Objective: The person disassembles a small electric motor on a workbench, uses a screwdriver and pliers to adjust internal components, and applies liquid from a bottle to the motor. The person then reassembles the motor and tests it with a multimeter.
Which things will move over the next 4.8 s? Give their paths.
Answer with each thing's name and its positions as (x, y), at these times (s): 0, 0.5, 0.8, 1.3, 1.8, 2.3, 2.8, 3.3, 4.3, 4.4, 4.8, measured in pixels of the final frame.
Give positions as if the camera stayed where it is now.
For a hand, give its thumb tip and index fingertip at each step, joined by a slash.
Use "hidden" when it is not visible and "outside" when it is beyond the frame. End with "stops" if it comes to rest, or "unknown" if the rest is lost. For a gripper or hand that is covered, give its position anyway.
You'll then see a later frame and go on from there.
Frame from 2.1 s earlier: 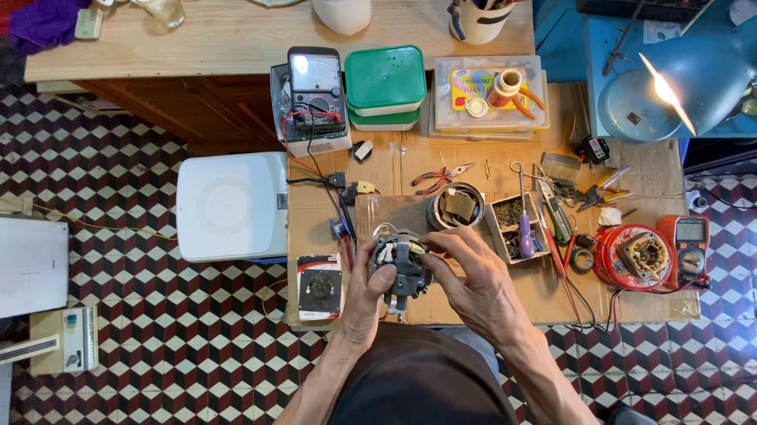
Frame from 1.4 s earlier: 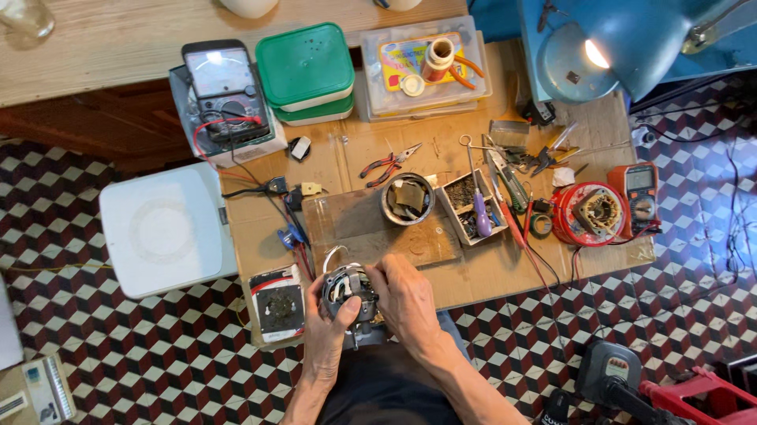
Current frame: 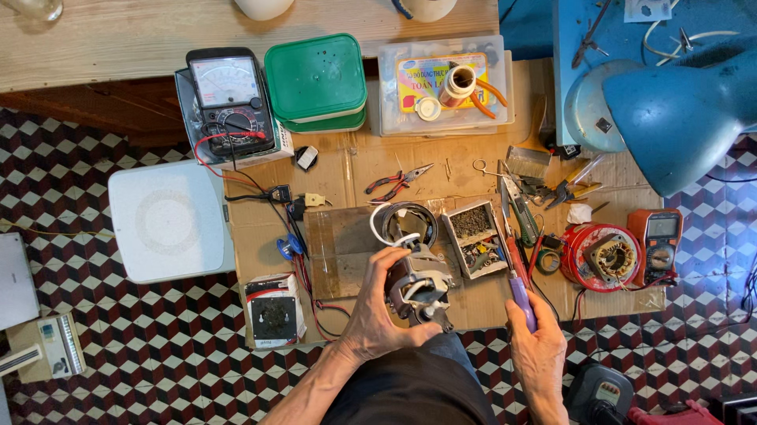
small electric motor: (418, 284) (290, 242) (345, 250) (368, 251) (376, 241) (416, 242) stops
purple-handled screwdriver: (517, 283) (528, 278) (501, 283) (472, 284) (472, 284) (503, 264) (498, 257) stops
left hand: (435, 333)/(406, 253) (286, 272)/(261, 225) (317, 236)/(337, 231) (330, 237)/(358, 232) (340, 228)/(368, 220) (416, 240)/(401, 221) stops
right hand: (510, 304)/(518, 293) (530, 301)/(538, 285) (508, 310)/(513, 288) (484, 306)/(487, 289) (482, 304)/(488, 290) (517, 285)/(531, 271) (509, 270)/(522, 259) (512, 272)/(524, 261) (511, 272)/(524, 263) (509, 271)/(522, 260) (516, 266)/(528, 261)

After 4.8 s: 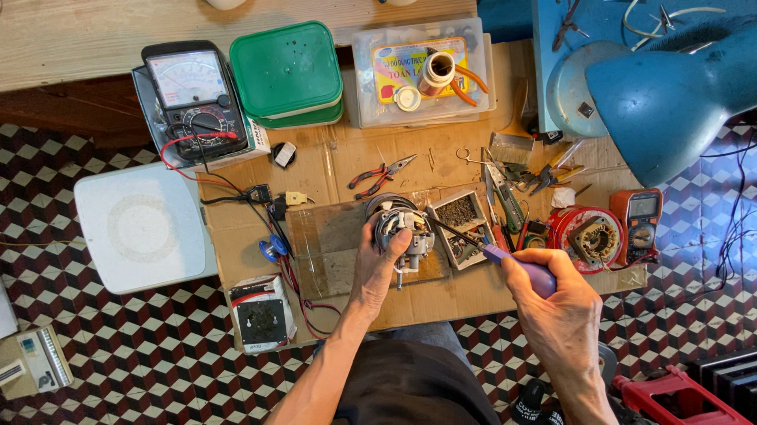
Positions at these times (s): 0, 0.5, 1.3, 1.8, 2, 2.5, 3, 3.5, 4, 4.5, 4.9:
small electric motor: (403, 235) (404, 235) (399, 222) (398, 231) (398, 235) (395, 233) (394, 231) (393, 231) (396, 236) (391, 228) (388, 227)
purple-handled screwdriver: (492, 253) (467, 226) hidden hidden hidden hidden hidden hidden hidden hidden hidden
left hand: (402, 240)/(387, 215) (405, 239)/(381, 217) (397, 217)/(366, 173) (407, 190)/(410, 169) (410, 203)/(409, 175) (406, 191)/(413, 167) (409, 190)/(403, 173) (401, 195)/(407, 178) (405, 193)/(408, 177) (396, 224)/(381, 182) (386, 217)/(361, 172)
right hand: (509, 264)/(521, 257) (477, 241)/(479, 212) (411, 176)/(444, 157) (412, 183)/(410, 153) (403, 181)/(404, 166) (401, 193)/(403, 160) (387, 176)/(398, 169) (401, 197)/(403, 175) (403, 194)/(420, 172) (412, 192)/(414, 155) (406, 208)/(407, 172)

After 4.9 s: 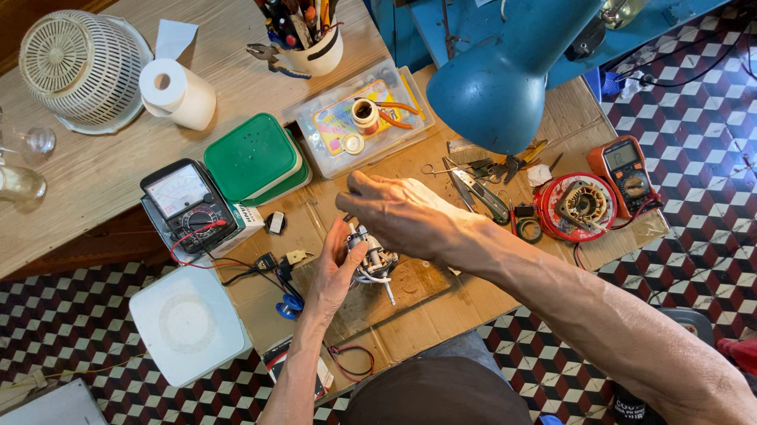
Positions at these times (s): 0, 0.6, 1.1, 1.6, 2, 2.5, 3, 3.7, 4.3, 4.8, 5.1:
small electric motor: (373, 256) (372, 253) (381, 247) (384, 245) (385, 255) (385, 244) (387, 245) (386, 241) (387, 233) stops
purple-handled screwdriver: hidden hidden (378, 212) (385, 226) (384, 218) (382, 207) (387, 200) (394, 202) (389, 206) (377, 259) (375, 258)
left hand: (363, 247)/(339, 218) (360, 245)/(345, 222) (376, 240)/(371, 219) (363, 265)/(354, 238) (382, 227)/(371, 205) (379, 234)/(368, 227) (381, 234)/(368, 227) (380, 233)/(365, 222) (376, 238)/(351, 225) (383, 251)/(374, 245) (385, 249)/(372, 244)
right hand: (348, 231)/(338, 203) (355, 221)/(359, 203) (361, 218)/(385, 191) (378, 217)/(389, 190) (359, 224)/(375, 200) (372, 220)/(374, 190) (375, 204)/(394, 176) (376, 198)/(396, 175) (381, 213)/(402, 192) (371, 256)/(384, 233) (368, 256)/(380, 235)

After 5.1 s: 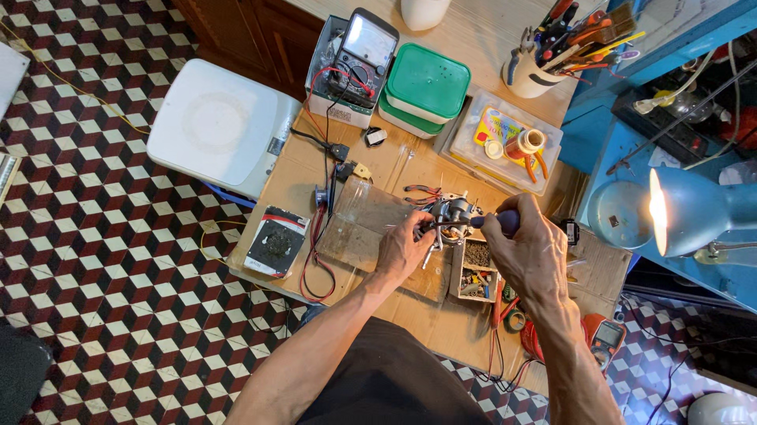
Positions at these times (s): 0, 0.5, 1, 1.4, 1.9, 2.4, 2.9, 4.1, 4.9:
small electric motor: (451, 220) (448, 221) (446, 221) (452, 222) (453, 223) (452, 225) (452, 224) (455, 235) (460, 240)
purple-handled screwdriver: (485, 222) (468, 221) (457, 220) (488, 221) (495, 229) (492, 229) (497, 226) hidden hidden
left hand: (435, 232)/(428, 220) (434, 232)/(430, 225) (434, 229)/(428, 219) (449, 251)/(437, 249) (430, 235)/(423, 226) (426, 229)/(426, 226) (424, 230)/(424, 225) (481, 225)/(475, 203) (476, 230)/(478, 212)
right hand: (487, 215)/(506, 212) (462, 221)/(481, 216) (456, 225)/(464, 210) (486, 222)/(499, 212) (498, 231)/(509, 220) (494, 231)/(505, 220) (500, 220)/(512, 216) (471, 210)/(485, 195) (469, 213)/(479, 199)

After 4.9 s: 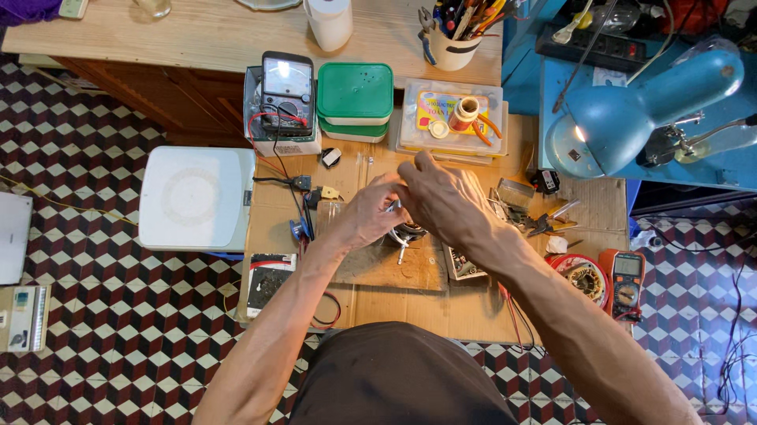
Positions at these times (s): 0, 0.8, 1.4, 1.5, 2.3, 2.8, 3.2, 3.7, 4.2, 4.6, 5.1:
purple-handled screwdriver: hidden (406, 187) hidden hidden hidden hidden hidden hidden (416, 202) (425, 203) (416, 208)
left hand: (418, 210)/(415, 193) (408, 203)/(405, 187) (406, 205)/(408, 189) (411, 210)/(412, 197) (414, 207)/(407, 191) (411, 214)/(402, 204) (413, 219)/(409, 198) (415, 245)/(382, 189) (425, 242)/(395, 200) stops
right hand: (395, 198)/(402, 181) (396, 197)/(406, 182) (398, 200)/(401, 182) (397, 194)/(409, 180) (397, 205)/(403, 185) (398, 195)/(417, 186) (399, 204)/(417, 192) (397, 210)/(412, 193) (409, 209)/(431, 192) (413, 210)/(432, 199) (416, 208)/(430, 200)

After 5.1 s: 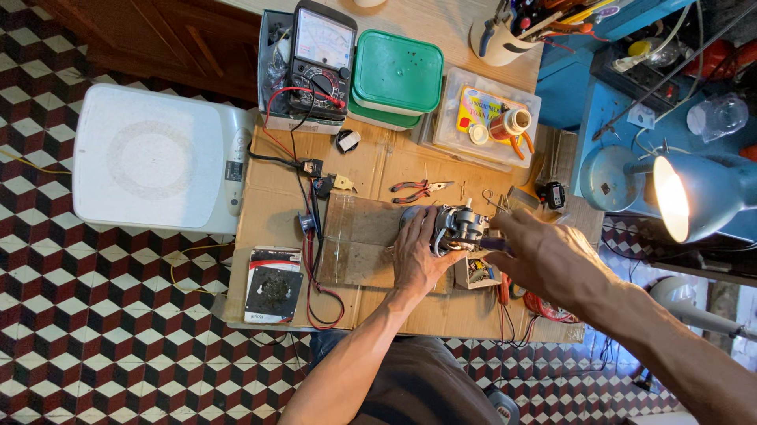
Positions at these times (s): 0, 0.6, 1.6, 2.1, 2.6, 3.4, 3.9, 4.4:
purple-handled screwdriver: (488, 243) (484, 246) (502, 222) (543, 282) (536, 273) (534, 271) stops
left hand: (464, 256)/(430, 207) (471, 256)/(434, 209) (468, 258)/(440, 207) (461, 266)/(444, 198) (468, 253)/(440, 203) stops
right hand: (494, 247)/(503, 236) (503, 263)/(504, 248) (504, 224)/(511, 225) (548, 286)/(551, 279) (543, 280)/(537, 269) (542, 277)/(535, 266) stops

